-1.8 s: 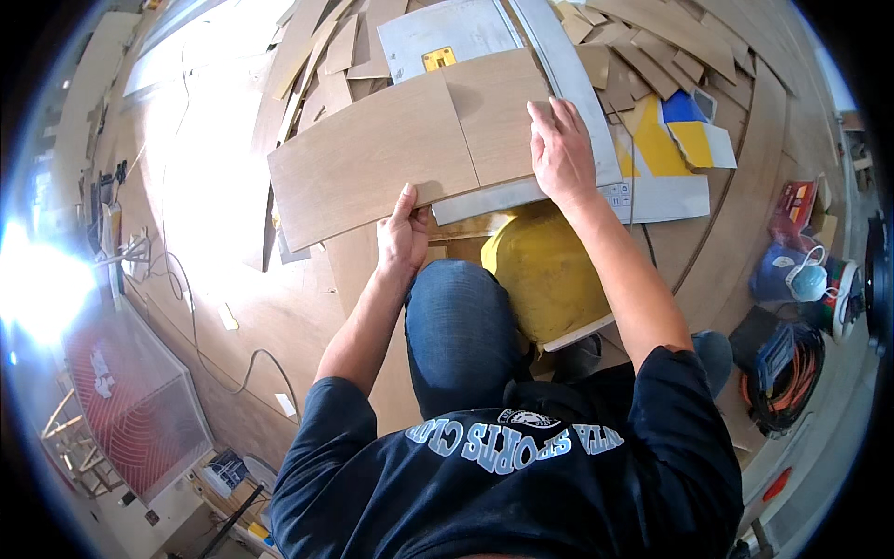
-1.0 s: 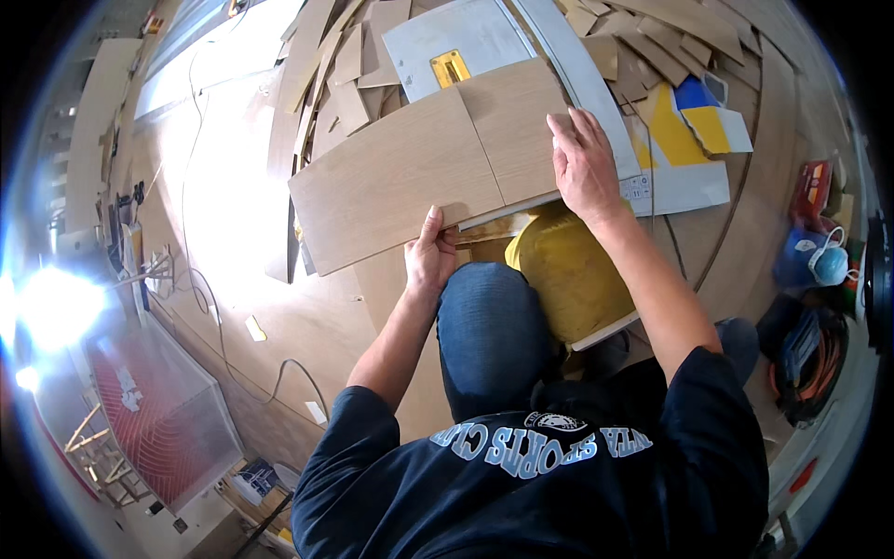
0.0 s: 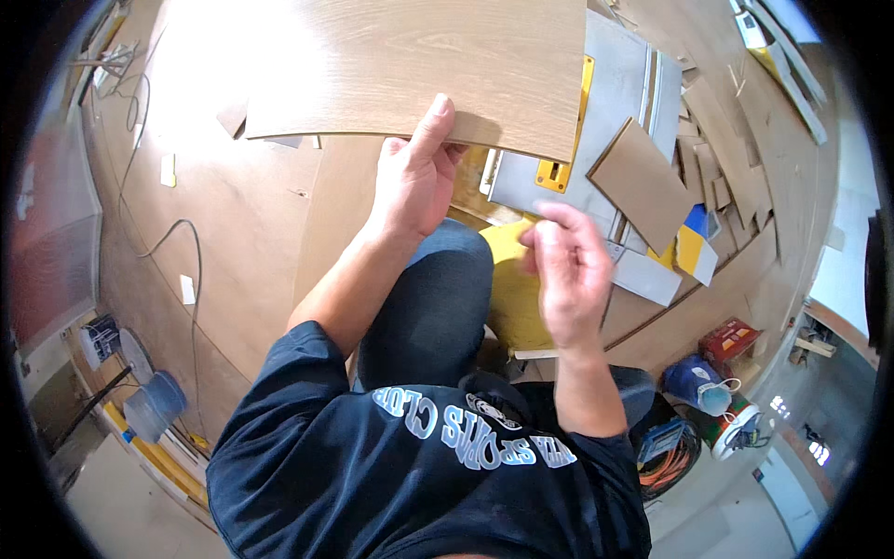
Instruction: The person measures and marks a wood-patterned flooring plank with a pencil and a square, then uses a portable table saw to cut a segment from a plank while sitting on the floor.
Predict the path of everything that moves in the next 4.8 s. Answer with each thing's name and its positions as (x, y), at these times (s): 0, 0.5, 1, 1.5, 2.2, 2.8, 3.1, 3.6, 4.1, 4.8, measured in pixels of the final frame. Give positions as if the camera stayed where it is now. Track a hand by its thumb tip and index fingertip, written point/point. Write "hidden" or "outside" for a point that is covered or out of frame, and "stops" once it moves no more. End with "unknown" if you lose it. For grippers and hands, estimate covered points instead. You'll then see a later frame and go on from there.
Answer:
medium-length wood-patterned plank piece: (412, 63) (408, 76) (403, 93) (214, 126) (259, 223) stops
short rectangular plank offcut: (641, 184) (641, 184) (641, 184) (641, 184) (710, 200) hidden hidden hidden hidden hidden
long wood-patterned flooring plank: (339, 210) (339, 210) (339, 210) (339, 210) (385, 168) (371, 85) (456, 254) (436, 255) outside (434, 1)
left hand: (435, 105)/(453, 104) (432, 112)/(463, 126) (420, 143)/(436, 130) (240, 162)/(244, 154) (323, 210)/(326, 220) (178, 215)/(199, 222) (298, 178)/(282, 195) (233, 244)/(253, 231) (210, 47)/(219, 41) (235, 24)/(240, 25)
right hand: (544, 232)/(542, 210) (484, 163)/(471, 161) (491, 191)/(482, 191) (727, 253)/(712, 247) (709, 236)/(694, 232) (826, 180)/(798, 143) (742, 248)/(721, 211) (668, 293)/(658, 275) outside (600, 18)/(605, 4)

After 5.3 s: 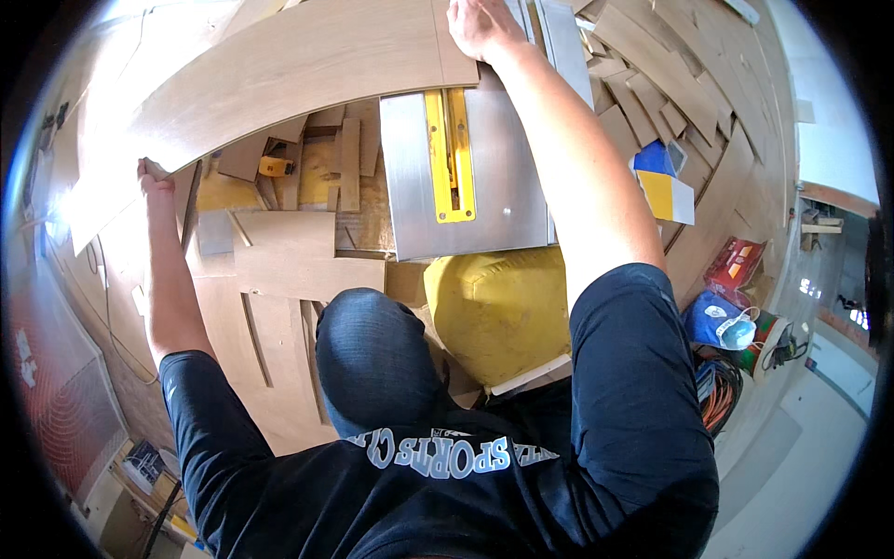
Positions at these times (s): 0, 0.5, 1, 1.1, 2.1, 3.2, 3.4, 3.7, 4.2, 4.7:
long wood-patterned flooring plank: (286, 70) (279, 73) (285, 72) (306, 76) (281, 106) (274, 149) (279, 158) (277, 171) (285, 184) (283, 184)
narrow plank offcut strip: hidden hidden hidden hidden hidden (464, 138) (467, 146) (465, 158) (463, 169) (463, 183)
left hand: (142, 158)/(146, 161) (133, 161)/(137, 162) (142, 160)/(147, 160) (143, 161)/(149, 159) (151, 179)/(158, 172) (144, 217)/(154, 205) (143, 228)/(151, 216) (144, 237)/(150, 227) (138, 253)/(145, 241) (144, 251)/(152, 239)
right hand: outside (451, 0)/outside (458, 9)/outside (461, 13)/outside (471, 41)/(470, 11) (473, 87)/(472, 52) (474, 98)/(472, 62) (475, 112)/(474, 74) (473, 129)/(473, 88) (478, 147)/(479, 106)

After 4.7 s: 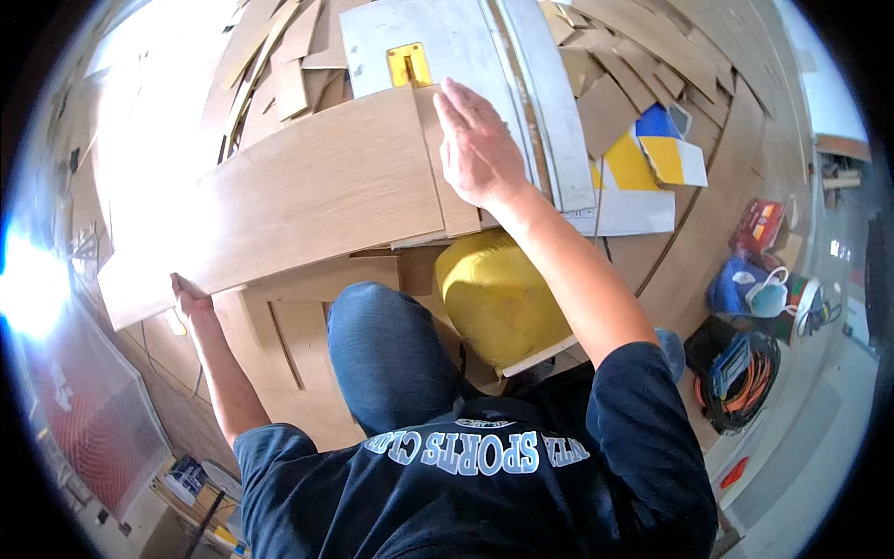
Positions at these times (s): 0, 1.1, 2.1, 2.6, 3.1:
medium-length wood-patterned plank piece: (254, 349) (254, 349) (254, 349) (254, 349) (276, 347)
long wood-patterned flooring plank: (286, 198) (293, 381) (210, 380) (325, 31) (447, 153)
left hand: (171, 276)/(178, 265) (245, 431)/(236, 418) (147, 434)/(136, 397) (237, 317)/(230, 307) (288, 351)/(251, 347)
right hand: (450, 134)/(445, 95) outside outside (646, 101)/(621, 92) (646, 293)/(655, 299)

